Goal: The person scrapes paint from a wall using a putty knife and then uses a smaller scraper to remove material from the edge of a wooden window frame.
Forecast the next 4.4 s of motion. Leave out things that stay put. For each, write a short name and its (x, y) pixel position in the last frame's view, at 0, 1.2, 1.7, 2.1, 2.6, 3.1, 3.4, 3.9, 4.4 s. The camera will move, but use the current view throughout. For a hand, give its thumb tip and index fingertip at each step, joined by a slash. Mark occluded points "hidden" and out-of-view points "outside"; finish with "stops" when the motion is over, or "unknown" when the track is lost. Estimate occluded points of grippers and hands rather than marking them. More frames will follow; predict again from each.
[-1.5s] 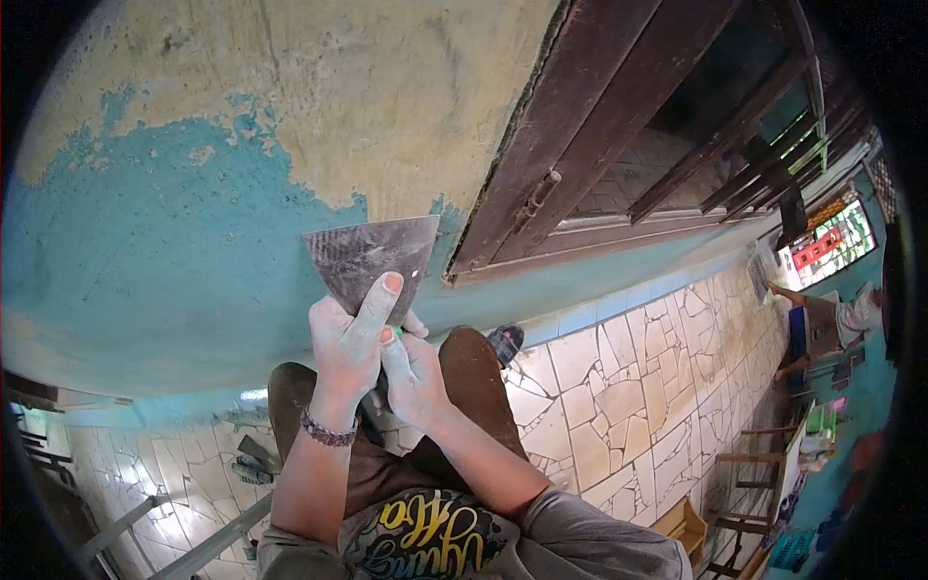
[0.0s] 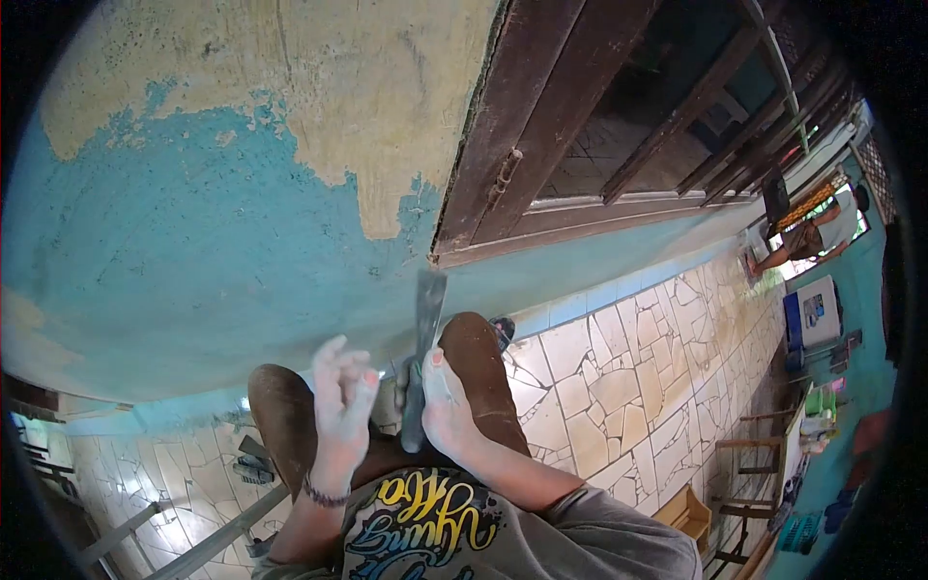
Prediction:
putty knife with gray and green handle: (422, 355) (326, 292) (337, 280) (341, 288) (339, 289) (343, 296) (352, 292) stops
left hand: (371, 375)/(345, 341) (305, 334)/(286, 321) (320, 330)/(302, 313) (322, 346)/(304, 329) (327, 344)/(308, 338) (336, 350)/(313, 338) (339, 357)/(316, 340) (338, 349)/(316, 346) (346, 347)/(323, 342)
right hand: (431, 349)/(399, 354) (292, 269)/(316, 286) (306, 264)/(326, 280) (300, 279)/(325, 292) (297, 279)/(325, 293) (307, 277)/(333, 295) (312, 286)/(334, 296) (314, 283)/(336, 294) (320, 279)/(347, 300)

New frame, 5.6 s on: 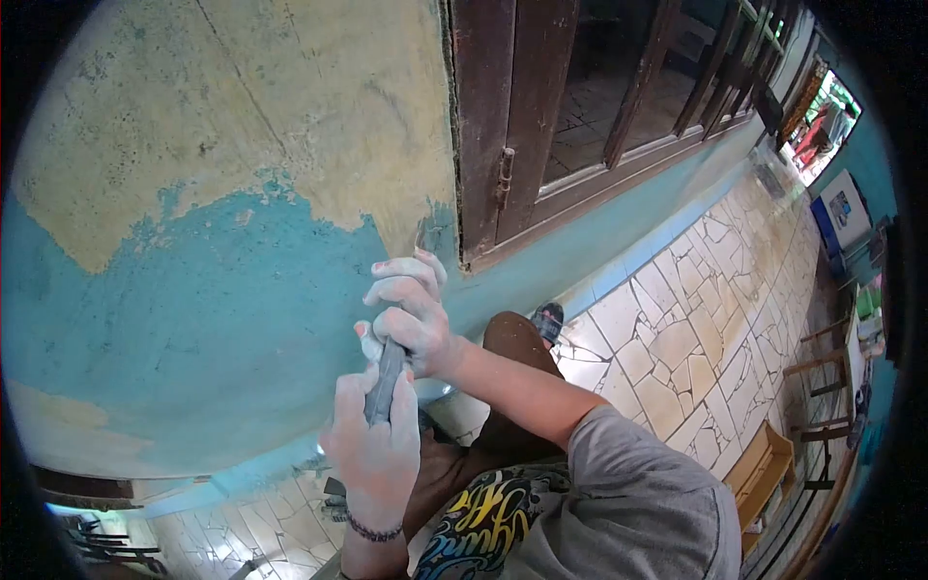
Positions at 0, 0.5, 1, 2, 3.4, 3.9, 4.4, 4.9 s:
left hand: (403, 379)/(380, 382) (407, 367)/(384, 372) (410, 373)/(386, 379) (403, 373)/(379, 384) (417, 364)/(391, 377) (409, 372)/(385, 383) (411, 368)/(390, 378) (417, 372)/(397, 382)
right hand: (364, 327)/(388, 330) (369, 328)/(390, 328) (371, 320)/(400, 331) (364, 325)/(388, 326) (375, 322)/(397, 318) (367, 324)/(395, 332) (374, 315)/(399, 315) (376, 319)/(403, 328)

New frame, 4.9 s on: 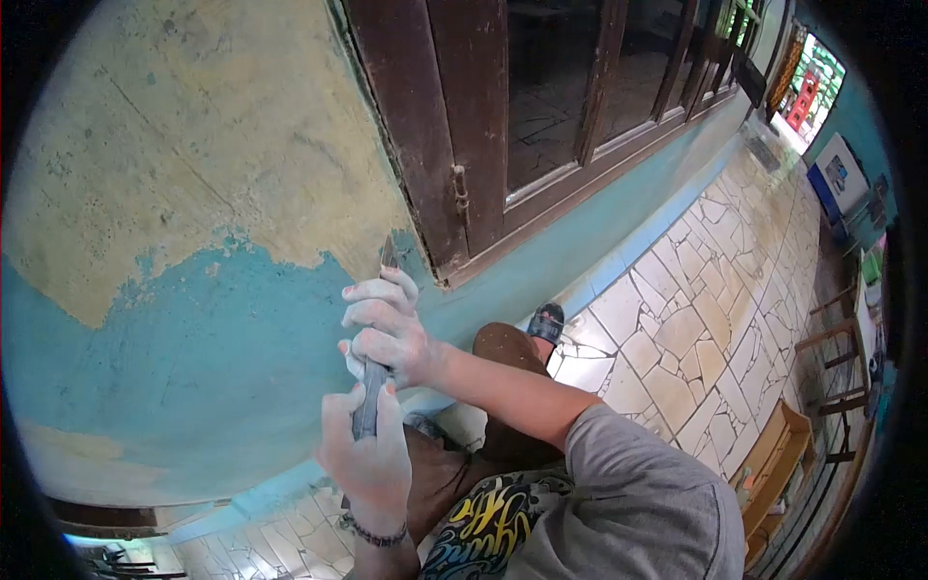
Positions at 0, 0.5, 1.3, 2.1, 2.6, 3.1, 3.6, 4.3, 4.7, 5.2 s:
right hand: (347, 347)/(373, 354) (345, 352)/(368, 357) (346, 354)/(366, 356) (361, 354)/(375, 343) (356, 360)/(368, 351) (353, 348)/(373, 354) (356, 345)/(376, 350) (357, 354)/(372, 347) (359, 354)/(376, 345) (360, 363)/(378, 353)

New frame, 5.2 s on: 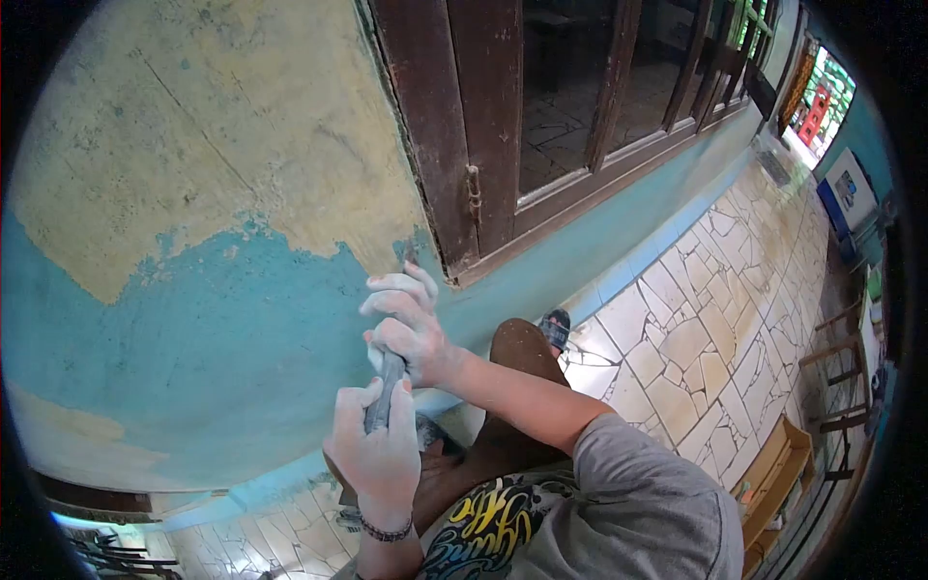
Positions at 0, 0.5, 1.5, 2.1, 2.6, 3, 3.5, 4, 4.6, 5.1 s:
putty knife with gray and green handle: (396, 341) (404, 337) (401, 330) (405, 335) (402, 337) (403, 335) (402, 331) (388, 330) (378, 347) (457, 388)
left hand: (400, 384)/(382, 396) (408, 381)/(392, 393) (405, 381)/(390, 395) (408, 381)/(393, 394) (405, 382)/(388, 394) (407, 377)/(388, 387) (404, 373)/(387, 385) (390, 366)/(373, 381) (376, 388)/(357, 395) (494, 442)/(473, 410)
right hand: (369, 353)/(387, 344) (378, 343)/(395, 335) (378, 334)/(397, 336) (381, 345)/(396, 338) (379, 349)/(396, 338) (382, 335)/(399, 333) (380, 336)/(396, 329) (370, 327)/(386, 325) (353, 349)/(370, 347) (444, 379)/(438, 362)

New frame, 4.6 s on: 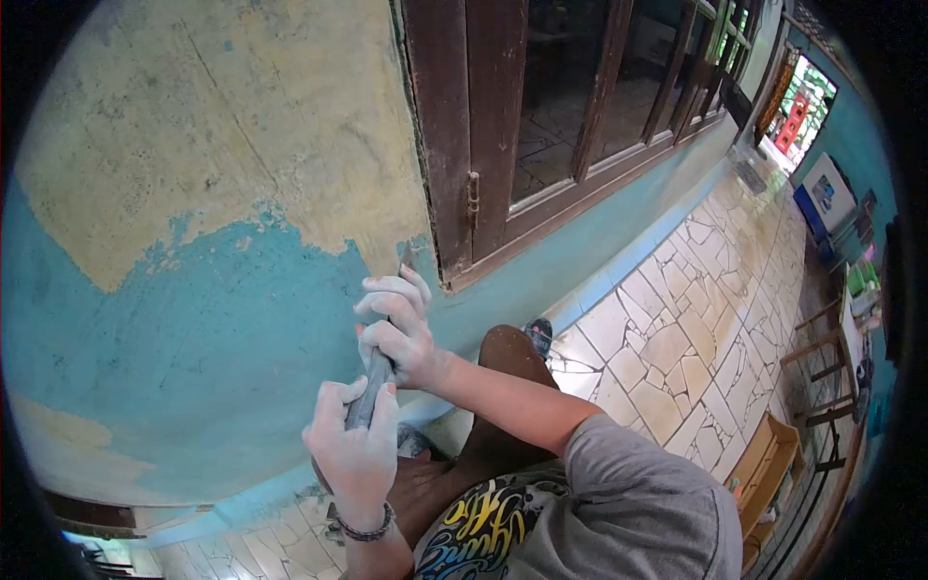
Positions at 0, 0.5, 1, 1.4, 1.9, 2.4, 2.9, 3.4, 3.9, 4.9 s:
putty knife with gray and green handle: (386, 342) (455, 386) (507, 364) (511, 358) (514, 280) (502, 271) (505, 273) (506, 276) (507, 275) (477, 281)
left hand: (385, 381)/(366, 389) (499, 432)/(476, 402) (453, 384)/(458, 379) (448, 362)/(446, 360) (508, 299)/(453, 273) (523, 281)/(458, 253) (524, 282)/(459, 255) unknown
right hand: (359, 346)/(376, 343) (442, 378)/(437, 361) (488, 363)/(480, 356) (580, 357)/(555, 338) (540, 298)/(526, 274) (529, 288)/(518, 262) (531, 289)/(518, 262) (530, 290)/(518, 263) (528, 291)/(517, 265) (508, 293)/(494, 268)

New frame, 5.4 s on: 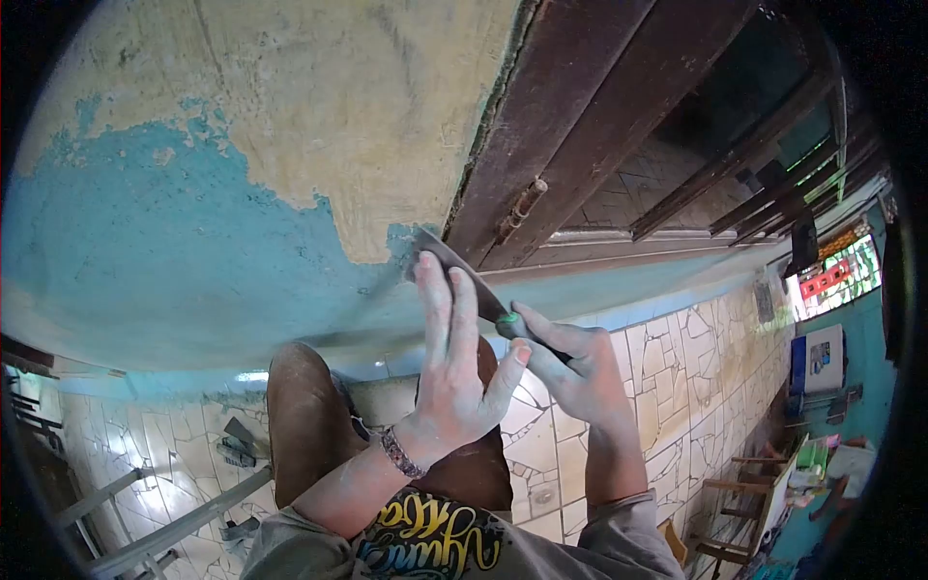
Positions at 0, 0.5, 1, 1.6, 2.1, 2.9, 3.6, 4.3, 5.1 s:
putty knife with gray and green handle: (500, 318) (522, 320) (511, 326) (511, 324) (512, 330) (501, 327) (506, 323) (495, 328) (495, 327)
left hand: (524, 353)/(456, 272) (541, 356)/(475, 271) (526, 334)/(458, 259) (523, 313)/(464, 256) (513, 316)/(467, 261) (506, 321)/(463, 265) (504, 313)/(460, 261) stops
right hand: (521, 352)/(516, 310) (539, 352)/(536, 312) (534, 358)/(532, 319) (532, 359)/(531, 318) (533, 369)/(530, 323) (524, 369)/(524, 325) stops

